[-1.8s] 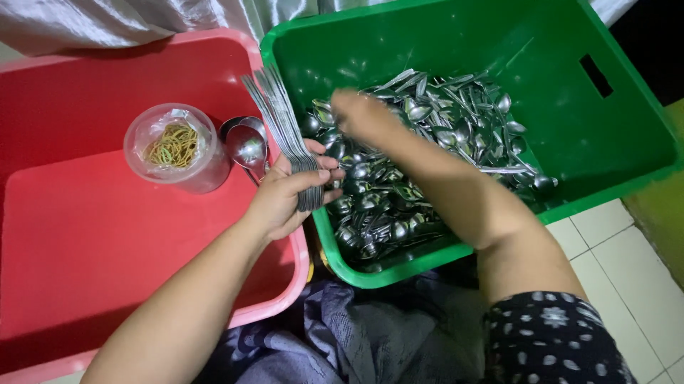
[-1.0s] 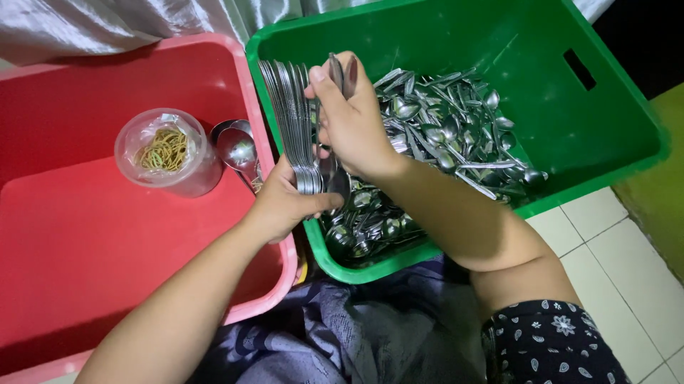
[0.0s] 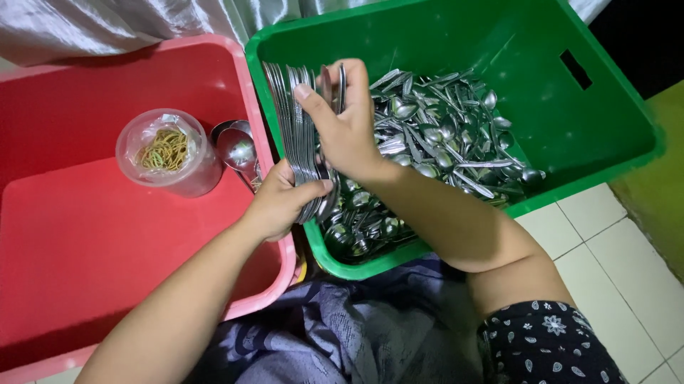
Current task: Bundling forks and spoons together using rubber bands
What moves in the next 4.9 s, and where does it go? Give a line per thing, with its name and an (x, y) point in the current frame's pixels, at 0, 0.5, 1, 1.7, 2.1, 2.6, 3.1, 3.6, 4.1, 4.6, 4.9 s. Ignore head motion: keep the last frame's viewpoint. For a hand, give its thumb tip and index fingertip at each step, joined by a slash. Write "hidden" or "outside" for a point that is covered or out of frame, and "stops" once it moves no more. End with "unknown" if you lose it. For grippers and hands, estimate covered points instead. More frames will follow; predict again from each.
stack of metal spoons: (300, 144) (308, 149) (312, 150) (308, 151) (282, 144) stops
handful of metal spoons: hidden hidden hidden hidden hidden hidden (403, 101) (398, 107) (394, 113) (405, 106) (400, 108)
left hand: (324, 188)/(322, 167) (332, 206)/(333, 175) (336, 202)/(337, 173) (327, 215)/(334, 162) (317, 180)/(310, 142) (320, 183)/(314, 141) (313, 185)/(312, 141) (320, 182)/(314, 141) stops
right hand: (304, 92)/(322, 81) (326, 89)/(327, 81) (302, 92)/(298, 72) (328, 71)/(311, 71) (398, 149)/(401, 141) (396, 137)/(394, 138) (406, 57)/(410, 63) (390, 131)/(395, 130) (393, 118)/(394, 114) (398, 105)/(406, 109) (396, 149)/(400, 140)

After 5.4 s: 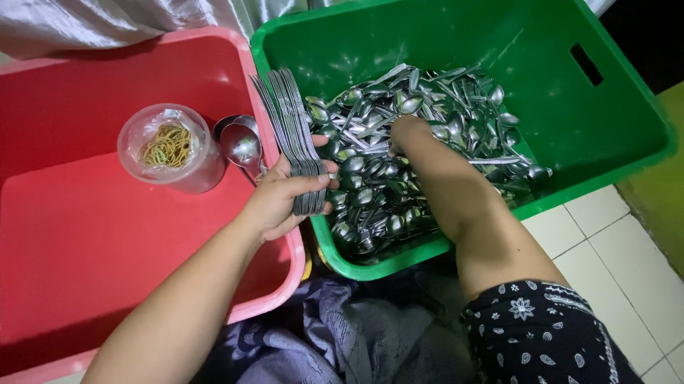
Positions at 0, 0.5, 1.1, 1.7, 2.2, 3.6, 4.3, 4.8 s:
stack of metal spoons: (294, 142) (294, 143) (296, 143) (297, 143) (295, 144) (288, 140) (297, 142) (322, 144)
handful of metal spoons: (397, 108) (387, 112) (395, 112) (403, 112) (414, 102) (401, 104) (385, 133) (357, 138)
left hand: (327, 180)/(323, 139) (327, 180)/(323, 140) (329, 180)/(324, 140) (329, 180)/(324, 140) (322, 184)/(323, 140) (326, 189)/(315, 133) (334, 187)/(323, 149) (356, 210)/(345, 165)
right hand: (396, 149)/(405, 139) (392, 105)/(395, 104) (401, 134)/(405, 131) (404, 126)/(408, 128) (413, 67)/(417, 72) (400, 51)/(402, 60) (359, 49)/(362, 77) (343, 72)/(336, 84)

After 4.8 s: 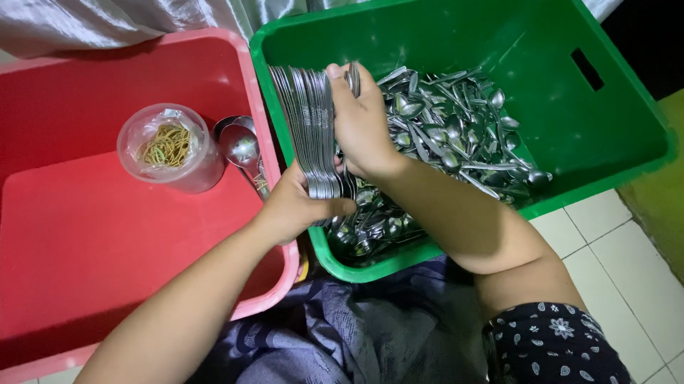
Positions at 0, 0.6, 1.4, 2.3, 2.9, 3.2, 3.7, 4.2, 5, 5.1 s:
left hand: (348, 210)/(338, 165) (335, 207)/(333, 161) (335, 229)/(350, 168) (338, 222)/(340, 165) (332, 223)/(336, 149) (332, 222)/(335, 151) (332, 221)/(336, 151) (332, 221)/(336, 150) (334, 218)/(337, 140) (334, 218)/(338, 145)
right hand: (335, 72)/(328, 84) (319, 81)/(323, 65) (316, 96)/(315, 110) (333, 65)/(303, 78) (337, 118)/(321, 91) (339, 118)/(321, 87) (337, 103)/(329, 83) (334, 105)/(331, 87) stops

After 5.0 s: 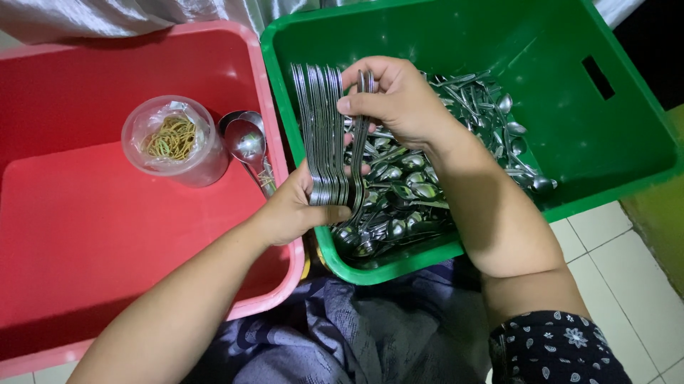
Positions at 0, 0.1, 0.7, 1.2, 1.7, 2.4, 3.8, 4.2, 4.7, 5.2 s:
left hand: (342, 218)/(348, 140) (342, 218)/(349, 144) (341, 218)/(348, 135) (342, 214)/(346, 136) (341, 215)/(343, 135) (343, 215)/(347, 140) (343, 215)/(348, 138) (345, 213)/(348, 141) (344, 216)/(354, 155) (345, 215)/(354, 155)
right hand: (344, 105)/(343, 88) (345, 104)/(343, 88) (339, 105)/(336, 82) (343, 100)/(344, 85) (346, 106)/(336, 78) (340, 108)/(336, 88) (332, 106)/(330, 78) stops

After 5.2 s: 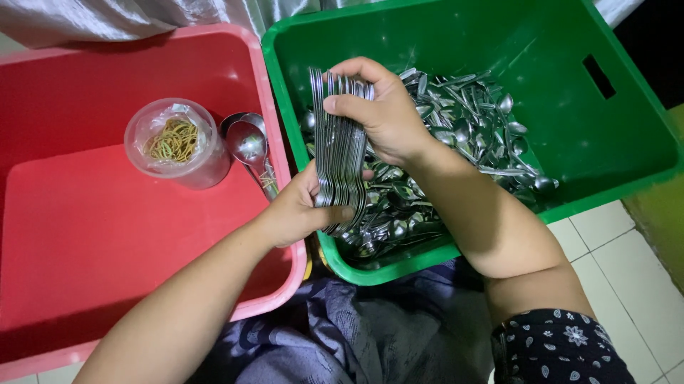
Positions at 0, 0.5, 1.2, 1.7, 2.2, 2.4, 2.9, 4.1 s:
stack of metal spoons: (340, 149) (344, 155) (332, 171) (154, 129) (48, 143) (80, 142) (197, 148) (193, 135)
yellow rubber band: hidden hidden hidden hidden hidden hidden (252, 75) (274, 124)
left hand: (345, 217)/(354, 157) (346, 221)/(366, 173) (359, 216)/(367, 198) (216, 166)/(214, 154) (90, 132)/(108, 139) (124, 145)/(137, 143) (238, 196)/(242, 179) (180, 109)/(232, 141)
right hand: (332, 106)/(331, 79) (336, 98)/(316, 67) (314, 61)/(308, 96) (165, 46)/(168, 54) (136, 129)/(138, 137) (147, 124)/(145, 129) (256, 83)/(231, 48) (442, 141)/(446, 111)

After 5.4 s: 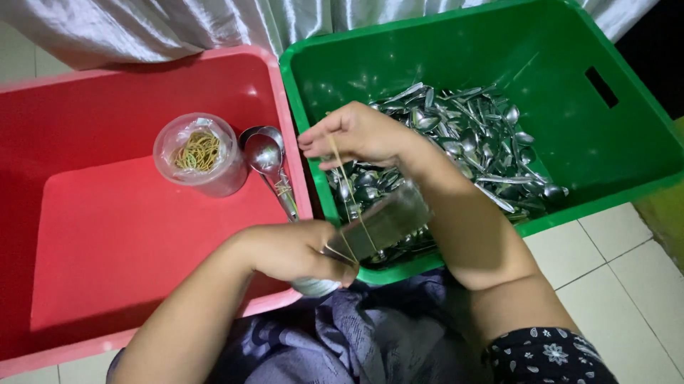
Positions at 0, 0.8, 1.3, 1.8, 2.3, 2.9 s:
stack of metal spoons: (363, 237) (356, 238) (335, 221) (273, 156) (320, 187) (321, 183)
yellow rubber band: (348, 197) (352, 234) (325, 190) (295, 142) (328, 179) (329, 175)
left hand: (344, 278)/(340, 286) (348, 275)/(347, 282) (348, 233)/(350, 255) (292, 156)/(307, 167) (316, 209)/(311, 215) (313, 208)/(313, 210)
right hand: (314, 148)/(305, 138) (302, 191)/(286, 191) (351, 180)/(322, 144) (361, 99)/(364, 141) (362, 106)/(366, 131) (340, 117)/(352, 140)

